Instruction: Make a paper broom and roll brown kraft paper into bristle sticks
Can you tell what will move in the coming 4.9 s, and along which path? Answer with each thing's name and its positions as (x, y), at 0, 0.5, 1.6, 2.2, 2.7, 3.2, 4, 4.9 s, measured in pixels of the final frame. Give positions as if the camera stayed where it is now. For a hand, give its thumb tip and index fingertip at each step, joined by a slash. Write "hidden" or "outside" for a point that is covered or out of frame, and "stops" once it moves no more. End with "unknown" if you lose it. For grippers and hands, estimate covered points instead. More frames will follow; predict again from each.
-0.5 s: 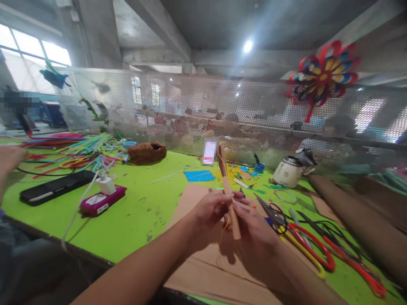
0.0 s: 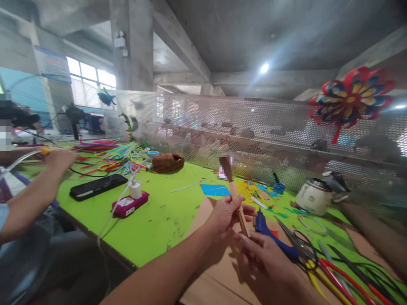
small paper broom with yellow string: (235, 199) (229, 190) (223, 185) (236, 193) (248, 197) (237, 192) (273, 208) (268, 206)
left hand: (243, 197)/(243, 201) (234, 187)/(236, 190) (228, 187)/(231, 189) (239, 194)/(245, 199) (251, 201)/(260, 210) (243, 194)/(244, 199) (265, 226)/(256, 231) (266, 224)/(257, 229)
right hand: (239, 236)/(242, 250) (245, 232)/(242, 227) (244, 288)/outside (258, 223)/(255, 233) (249, 233)/(249, 240) (245, 254)/(247, 263) (308, 194)/(308, 199) (334, 200)/(331, 198)

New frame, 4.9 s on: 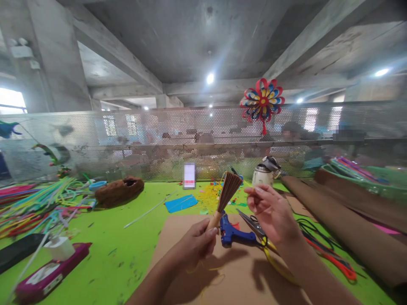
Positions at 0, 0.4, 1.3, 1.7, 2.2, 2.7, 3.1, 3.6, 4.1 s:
small paper broom with yellow string: (220, 210) (216, 212) (186, 212) (182, 203) (191, 203) (174, 195) (174, 225) (175, 217) (203, 242)
left hand: (219, 230)/(215, 237) (215, 231)/(217, 236) (187, 204)/(191, 207) (186, 203)/(191, 206) (194, 206)/(198, 207) (183, 195)/(186, 201) (185, 222)/(187, 228) (193, 220)/(193, 224) (226, 260)/(228, 261)
right hand: (258, 189)/(257, 188) (258, 191)/(255, 187) (206, 276)/(208, 288) (214, 286)/(220, 299) (208, 240)/(204, 234) (207, 290)/(210, 301) (306, 291)/(310, 293) (204, 246)/(194, 248) (233, 272)/(236, 287)

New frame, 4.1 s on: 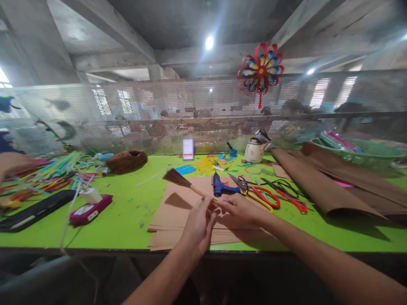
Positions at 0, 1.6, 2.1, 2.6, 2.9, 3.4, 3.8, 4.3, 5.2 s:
small paper broom with yellow string: (196, 190) (191, 205) (191, 206) (191, 206) (191, 206) (191, 207) (192, 207) stops
blue hot glue gun: (222, 187) (218, 185) (221, 176) (272, 124) (249, 151) (241, 160) (240, 163) (239, 164) (243, 164)
left hand: (212, 198)/(214, 200) (214, 213)/(217, 206) (213, 212)/(211, 217) (212, 210)/(212, 215) (212, 208)/(212, 214) (210, 212)/(211, 218) (212, 211)/(213, 215) (214, 209)/(215, 211) (206, 208)/(208, 206)
right hand: (217, 206)/(219, 216) (229, 187)/(231, 189) (229, 181)/(231, 181) (271, 129)/(276, 130) (251, 155)/(252, 152) (244, 164)/(245, 161) (243, 164)/(245, 160) (240, 159)/(241, 157) (244, 172)/(247, 180)

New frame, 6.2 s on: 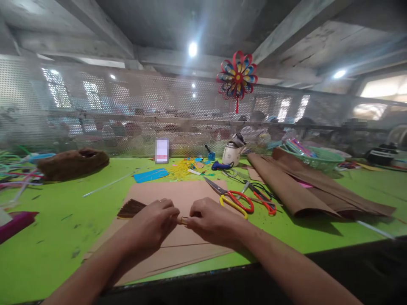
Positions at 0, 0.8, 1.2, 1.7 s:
small paper broom with yellow string: (162, 215) (166, 204) (161, 194) (162, 191)
left hand: (178, 218)/(177, 224) (137, 193)/(144, 190) (122, 191)/(131, 188) (138, 194)/(144, 193)
right hand: (184, 222)/(195, 227) (179, 217)/(185, 225) (149, 210)/(156, 222) (197, 202)/(200, 212)

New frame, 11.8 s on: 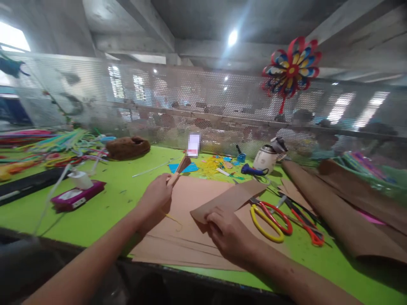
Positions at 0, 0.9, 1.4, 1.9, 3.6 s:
brown kraft paper strip: (229, 202) (231, 200) (231, 196) (231, 197) (225, 181)
right hand: (214, 226)/(211, 231) (215, 224)/(212, 231) (225, 218)/(220, 208) (220, 219)/(213, 212) unknown

